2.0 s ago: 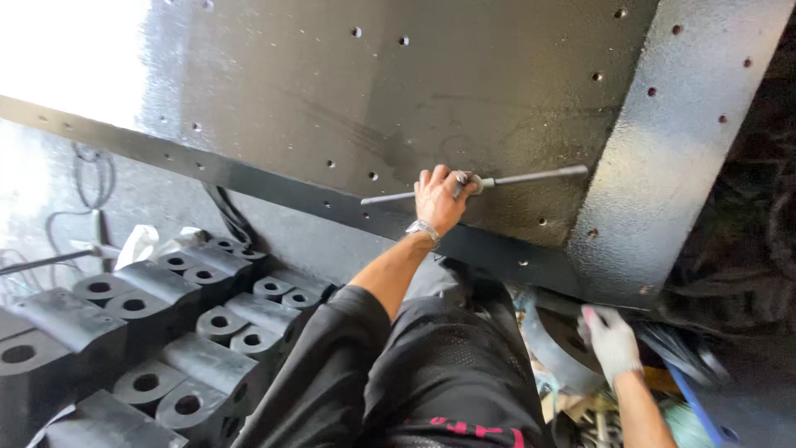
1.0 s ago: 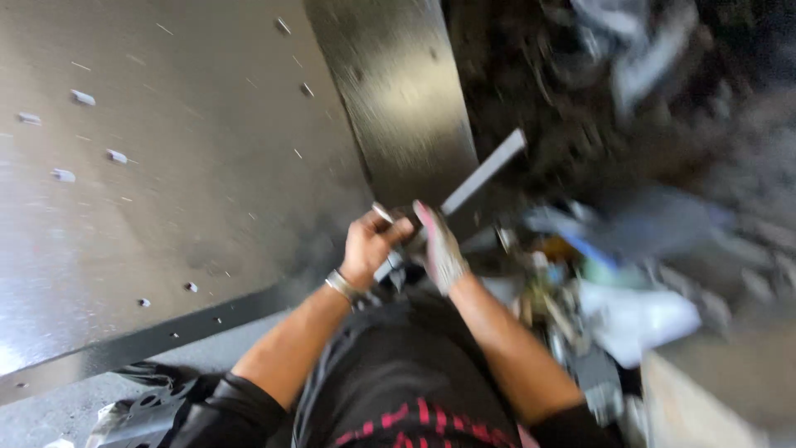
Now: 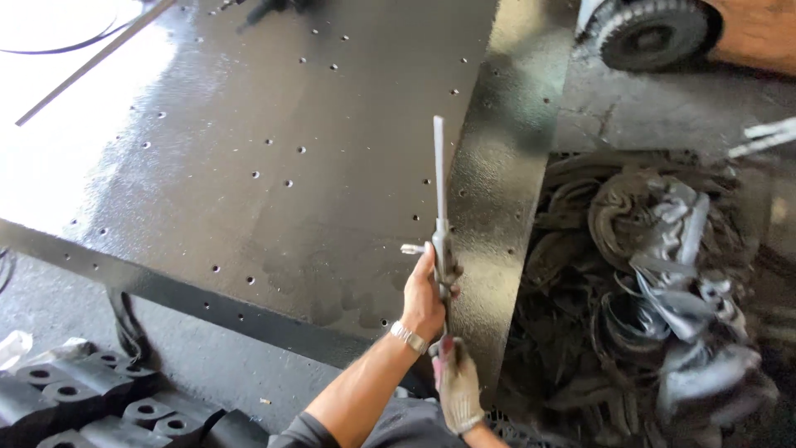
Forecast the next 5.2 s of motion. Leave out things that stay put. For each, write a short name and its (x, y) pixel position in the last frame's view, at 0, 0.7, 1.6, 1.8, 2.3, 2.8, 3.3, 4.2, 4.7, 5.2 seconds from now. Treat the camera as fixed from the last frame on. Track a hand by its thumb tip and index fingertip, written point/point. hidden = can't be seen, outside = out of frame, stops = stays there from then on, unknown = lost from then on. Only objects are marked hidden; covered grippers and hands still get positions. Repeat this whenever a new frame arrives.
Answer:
metal tap wrench with tap: (443, 261) (456, 325) (434, 381) (450, 378) (537, 398) (572, 377) (536, 343) (521, 284) (524, 281) (524, 278)
left hand: (430, 247)/(447, 250) (458, 306)/(450, 326) (449, 366)/(429, 371) (463, 372)/(454, 370) (528, 401)/(518, 397) (416, 315)/(413, 294) (388, 287)/(377, 263) (398, 289)/(384, 264) stops
right hand: (446, 342)/(430, 357) (511, 348)/(548, 330) (498, 411)/(514, 427) (517, 395)/(555, 394) (536, 384)/(520, 359) (552, 369)/(556, 354) (519, 350)/(524, 343) (512, 286)/(514, 278) (518, 284)/(508, 273) (520, 276)/(510, 269)

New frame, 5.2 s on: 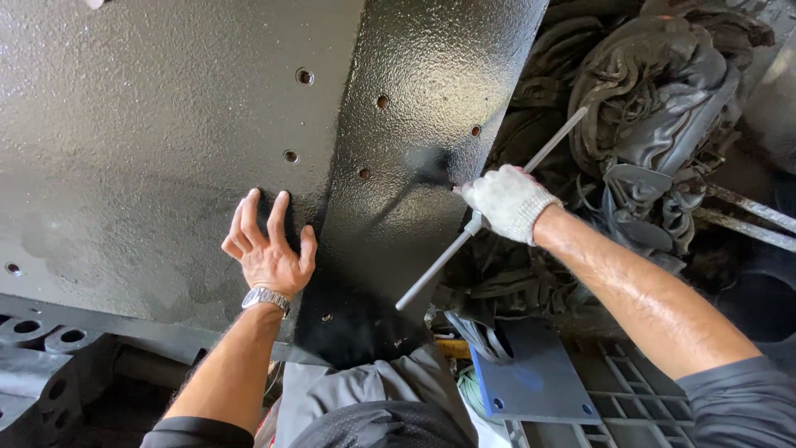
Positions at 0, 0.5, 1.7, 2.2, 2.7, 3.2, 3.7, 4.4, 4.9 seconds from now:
metal tap wrench with tap: (488, 209) (486, 205) (472, 202) (490, 188) (495, 203) (481, 206) (472, 220) (467, 215) (489, 203)
left hand: (307, 230)/(282, 195) (306, 230)/(281, 195) (433, 236)/(420, 236) (458, 273)/(453, 253) (437, 255)/(432, 255) (447, 281)/(446, 262) (447, 261)/(441, 257) (459, 278)/(466, 249) (454, 265)/(449, 259)
right hand: (484, 207)/(471, 193) (477, 206)/(479, 191) (483, 208)/(479, 169) (463, 207)/(462, 205) (493, 212)/(515, 180) (473, 219)/(461, 205) (465, 201)/(463, 204) (459, 221)/(459, 199) (462, 195)/(462, 198)

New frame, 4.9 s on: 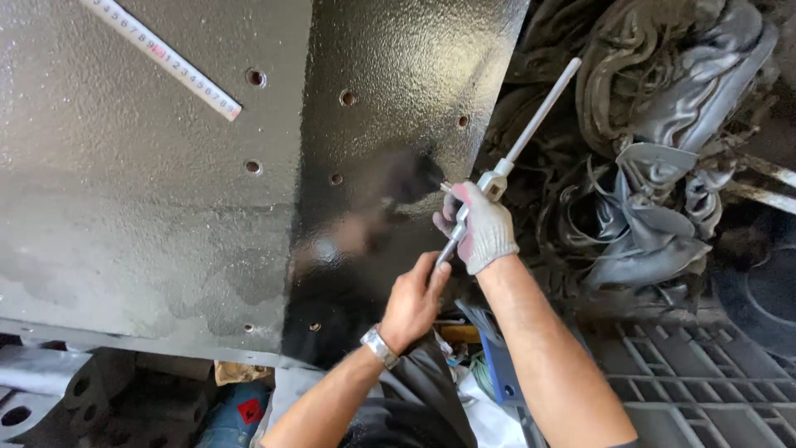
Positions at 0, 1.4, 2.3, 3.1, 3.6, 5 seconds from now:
metal tap wrench with tap: (485, 197) (470, 210) (469, 205) (462, 204) (459, 204) (464, 198)
left hand: (446, 268)/(443, 259) (408, 253)/(399, 243) (269, 195)/(230, 151) (265, 198)/(225, 154) (266, 200)/(225, 156) (264, 207)/(217, 163)
right hand: (454, 189)/(455, 192) (524, 171)/(553, 149) (474, 63)/(502, 74) (463, 82)/(426, 56) (517, 160)/(529, 187) (463, 272)/(471, 276)

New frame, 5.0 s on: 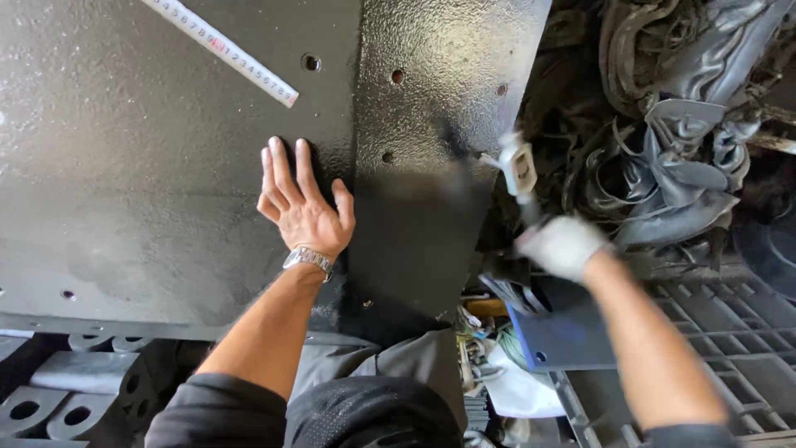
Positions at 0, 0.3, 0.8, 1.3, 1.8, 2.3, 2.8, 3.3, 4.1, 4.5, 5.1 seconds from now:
metal tap wrench with tap: (517, 168) (521, 179) (513, 184) (530, 169) (528, 169) (530, 163) (535, 162) (532, 165) (499, 204) (429, 195) (418, 193)
right hand: (522, 239)/(526, 244) (530, 111)/(531, 89) (534, 158)/(507, 190) (513, 185)/(513, 185) (557, 154)/(510, 225) (509, 183)/(517, 171) (522, 184)/(525, 186) (512, 182)/(508, 158) (495, 201)/(467, 163) (426, 206)/(388, 157) (426, 199)/(383, 158)

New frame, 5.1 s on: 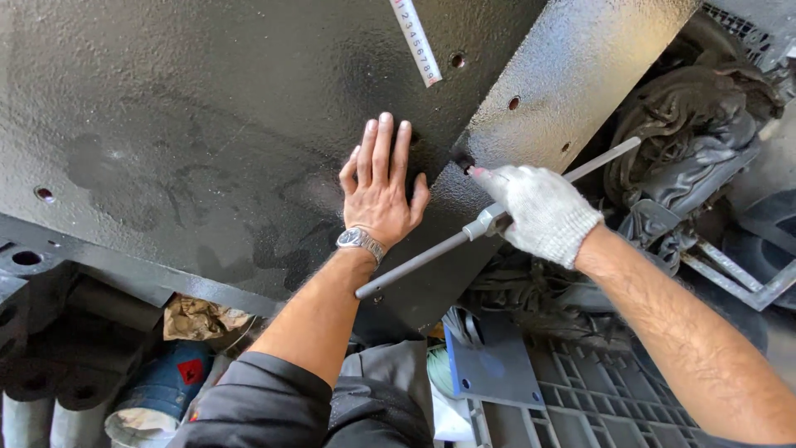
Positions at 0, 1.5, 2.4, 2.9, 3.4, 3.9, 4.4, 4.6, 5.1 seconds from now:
metal tap wrench with tap: (500, 214) (508, 203) (511, 202) (514, 181) (520, 189) (555, 193) (544, 185) (509, 181) (559, 179)
left hand: (419, 181)/(401, 125) (420, 183)/(401, 128) (447, 257)/(440, 239) (457, 295)/(444, 271) (398, 188)/(385, 162) (332, 157)/(298, 109) (330, 160)/(295, 114) (326, 160)/(293, 113) (339, 157)/(308, 108)
right hand: (505, 221)/(479, 171) (502, 170)/(500, 174) (498, 201)/(497, 173) (489, 165)/(482, 170) (562, 182)/(568, 178) (501, 162)/(460, 163) outside/(533, 4) (590, 74)/(611, 101) (465, 161)/(444, 218)

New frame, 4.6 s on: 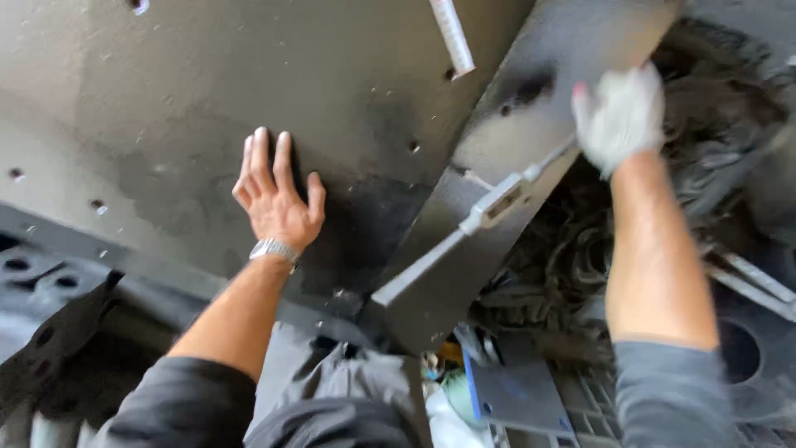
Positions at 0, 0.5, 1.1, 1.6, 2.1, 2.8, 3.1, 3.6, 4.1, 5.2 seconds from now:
metal tap wrench with tap: (499, 200) (519, 200) (525, 205) (526, 201) (544, 184) (530, 202) (528, 204) (524, 207) (512, 205) (525, 201)
left hand: (316, 179)/(284, 136) (328, 176)/(298, 132) (330, 179)/(299, 133) (331, 180)/(301, 134) (326, 187)/(293, 140) (337, 184)/(303, 138) (334, 187)/(303, 140) (330, 183)/(301, 138) stops
right hand: (573, 97)/(598, 123) (433, 182)/(411, 235) (551, 24)/(549, 46) (498, 267)/(481, 298) (626, 46)/(660, 0) (566, 208)/(577, 241) (487, 148)/(494, 166) (555, 166)/(535, 154) (535, 188)/(502, 201) (523, 197)/(518, 188)

